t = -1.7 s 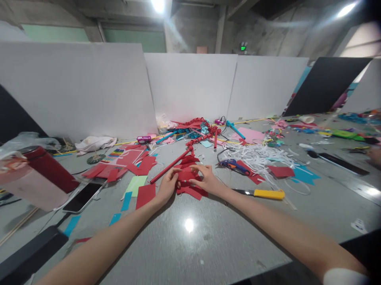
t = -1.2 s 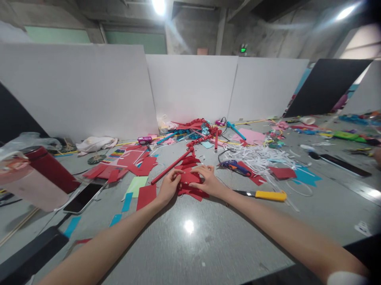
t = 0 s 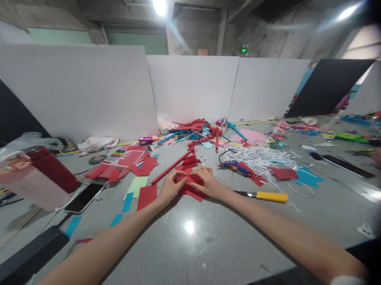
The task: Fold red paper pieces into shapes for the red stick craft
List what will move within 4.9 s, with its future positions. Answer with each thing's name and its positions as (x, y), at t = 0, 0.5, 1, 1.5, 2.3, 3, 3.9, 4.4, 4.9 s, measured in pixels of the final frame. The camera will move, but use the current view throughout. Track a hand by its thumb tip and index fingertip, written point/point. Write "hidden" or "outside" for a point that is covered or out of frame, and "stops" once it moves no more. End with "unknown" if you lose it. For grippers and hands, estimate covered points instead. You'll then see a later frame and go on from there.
right hand: (190, 184)/(189, 177) (190, 184)/(189, 177) (191, 182)/(191, 175) (192, 181)/(191, 174) (191, 185)/(189, 180) (192, 186)/(188, 181) (191, 187)/(190, 183) (192, 186)/(191, 185) (190, 188)/(188, 177)

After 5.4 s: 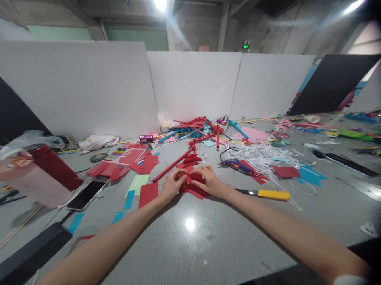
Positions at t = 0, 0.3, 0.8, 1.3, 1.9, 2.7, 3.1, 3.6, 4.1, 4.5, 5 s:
right hand: (192, 183)/(191, 175) (193, 181)/(191, 173) (192, 182)/(192, 174) (193, 181)/(192, 174) (195, 178)/(193, 174) stops

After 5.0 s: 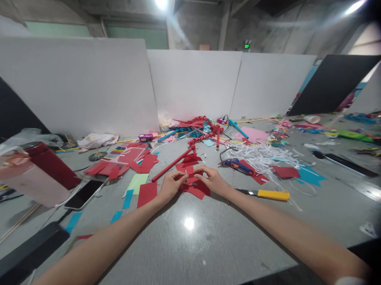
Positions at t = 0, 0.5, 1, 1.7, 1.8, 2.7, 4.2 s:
right hand: (196, 176)/(193, 173) (196, 176)/(194, 173) (196, 176)/(194, 173) (196, 175)/(194, 173) (196, 175)/(194, 173) (194, 180)/(193, 183) (199, 172)/(197, 177)

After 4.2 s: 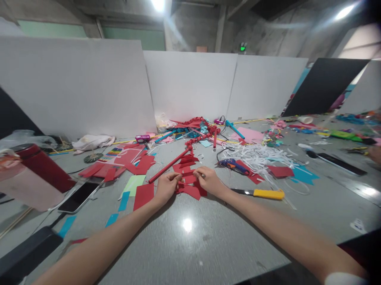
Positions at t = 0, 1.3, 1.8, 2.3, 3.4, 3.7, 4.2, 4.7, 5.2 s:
left hand: (182, 175)/(183, 180) (187, 177)/(186, 186) (187, 177)/(185, 186) (186, 177)/(185, 186) (182, 175)/(179, 180) (182, 175)/(179, 180) (183, 175)/(181, 179) (184, 174)/(185, 176) (187, 178)/(186, 188)
right hand: (196, 173)/(194, 177) (195, 171)/(195, 176) (199, 165)/(199, 171) (197, 168)/(194, 163) (194, 172)/(193, 173) (196, 170)/(195, 172) (196, 169)/(195, 171) (195, 171)/(193, 174) (193, 172)/(193, 176)

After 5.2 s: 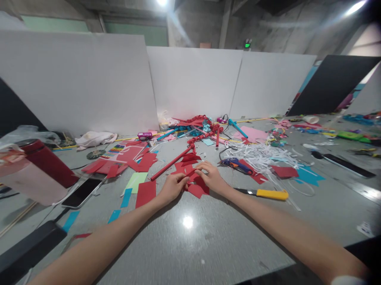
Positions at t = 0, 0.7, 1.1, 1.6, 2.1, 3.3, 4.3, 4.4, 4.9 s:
left hand: (189, 177)/(188, 187) (189, 176)/(187, 185) (189, 176)/(187, 185) (187, 173)/(186, 187) (187, 173)/(187, 183) (190, 178)/(190, 185) (188, 175)/(187, 186) (188, 175)/(186, 186) (190, 177)/(193, 178)
right hand: (196, 171)/(196, 174) (196, 171)/(195, 172) (196, 171)/(196, 173) (196, 172)/(196, 174) (197, 171)/(196, 173) (198, 172)/(197, 174) (202, 165)/(200, 165) (202, 165)/(199, 165) (198, 175)/(194, 175)

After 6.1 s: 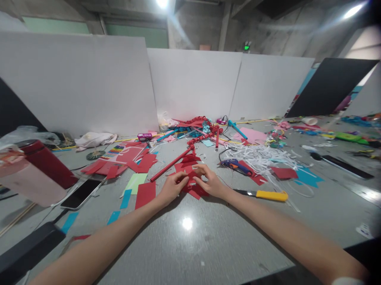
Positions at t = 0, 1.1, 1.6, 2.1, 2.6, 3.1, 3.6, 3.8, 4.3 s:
right hand: (195, 179)/(193, 169) (193, 180)/(192, 180) (194, 179)/(193, 182) (194, 179)/(195, 182) (194, 179)/(195, 182) (194, 179)/(197, 183) (194, 178)/(196, 184) (193, 179)/(196, 184) (195, 176)/(195, 179)

